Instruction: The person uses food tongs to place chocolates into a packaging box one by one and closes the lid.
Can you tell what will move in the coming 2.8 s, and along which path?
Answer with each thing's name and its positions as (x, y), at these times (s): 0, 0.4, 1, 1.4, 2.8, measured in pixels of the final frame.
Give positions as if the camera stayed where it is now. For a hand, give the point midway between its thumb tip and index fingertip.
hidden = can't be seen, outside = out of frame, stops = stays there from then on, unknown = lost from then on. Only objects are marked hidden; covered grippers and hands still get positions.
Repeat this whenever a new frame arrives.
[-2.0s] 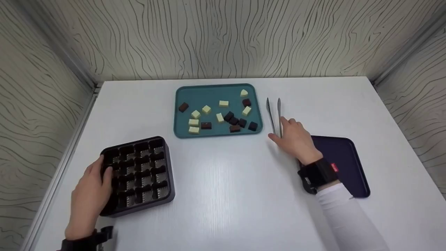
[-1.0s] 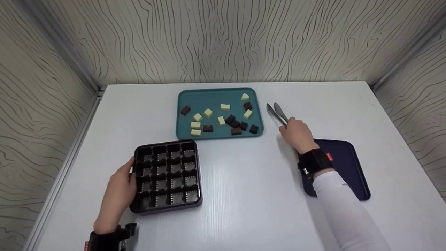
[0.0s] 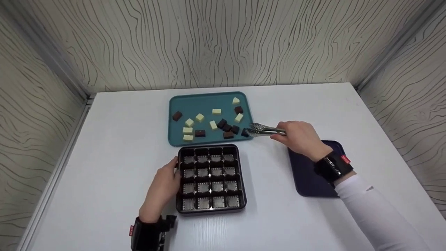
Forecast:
metal food tongs: (270, 130) (268, 131) (262, 128) (261, 128) (258, 123)
left hand: (182, 169) (188, 172) (190, 172) stops
right hand: (281, 142) (278, 142) (273, 139) (273, 139) (271, 134)

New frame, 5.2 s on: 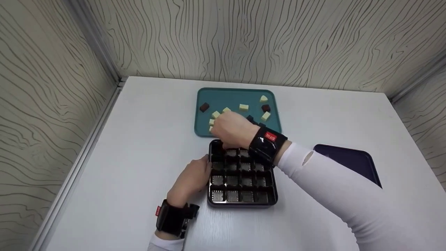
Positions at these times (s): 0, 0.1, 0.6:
metal food tongs: (219, 144) (219, 144) (250, 124)
right hand: (231, 146) (233, 145) (267, 133)

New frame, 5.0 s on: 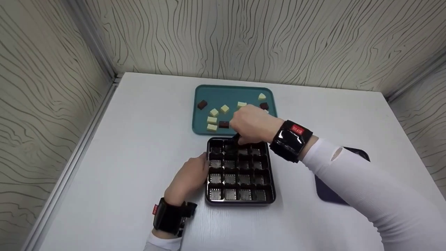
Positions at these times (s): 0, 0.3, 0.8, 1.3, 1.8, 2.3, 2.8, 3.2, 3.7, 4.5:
metal food tongs: (236, 140) (233, 141) (240, 133) (271, 112) (266, 114) (262, 116) (263, 117) (265, 117) (274, 117) (262, 136)
dark chocolate piece: (251, 122) (251, 122) (251, 122) (251, 122) (251, 122) (252, 122) (253, 122) (255, 122) (261, 122) (248, 144)
right hand: (248, 144) (246, 145) (257, 140) (286, 122) (282, 122) (276, 126) (278, 125) (279, 125) (288, 128) (281, 146)

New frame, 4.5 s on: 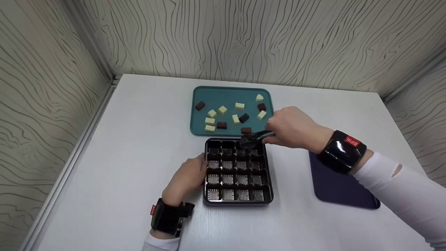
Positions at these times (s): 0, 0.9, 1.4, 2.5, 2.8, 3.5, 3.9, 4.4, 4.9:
metal food tongs: (259, 137) (251, 140) (247, 142) (273, 123) (278, 105) (272, 103) (269, 104) (264, 107) (263, 110)
brown chocolate piece: (261, 107) (261, 107) (261, 107) (261, 107) (261, 107) (261, 107) (259, 106) (254, 109) (252, 113)
right hand: (278, 147) (267, 148) (263, 147) (288, 133) (294, 119) (285, 116) (282, 115) (277, 117) (277, 119)

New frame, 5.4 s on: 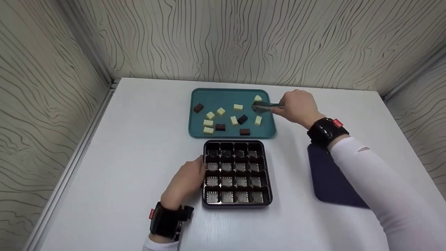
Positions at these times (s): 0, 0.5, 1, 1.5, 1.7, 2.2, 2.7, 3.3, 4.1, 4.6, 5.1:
metal food tongs: (270, 107) (271, 104) (265, 106) (261, 114) (262, 114) (266, 110) (263, 110) (268, 109) (261, 113) (266, 118) (265, 115)
brown chocolate piece: (256, 107) (256, 106) (254, 106) (252, 112) (249, 114) (251, 114) (250, 114) (247, 113) (246, 115) (250, 120) (251, 118)
right hand: (284, 118) (283, 116) (276, 118) (276, 127) (276, 125) (279, 121) (277, 120) (280, 120) (276, 124) (277, 125) (279, 127)

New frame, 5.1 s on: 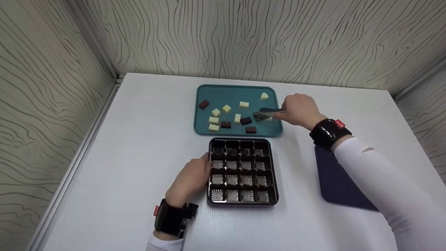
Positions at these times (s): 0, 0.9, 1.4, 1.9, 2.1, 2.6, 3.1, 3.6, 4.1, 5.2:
metal food tongs: (272, 113) (269, 114) (278, 119) (279, 139) (277, 140) (273, 141) (272, 141) (272, 142) (284, 129) (277, 97)
brown chocolate piece: (258, 116) (257, 117) (263, 124) (260, 146) (259, 146) (260, 149) (259, 151) stops
right hand: (286, 125) (284, 122) (292, 130) (297, 149) (293, 150) (288, 148) (287, 150) (288, 150) (298, 140) (287, 109)

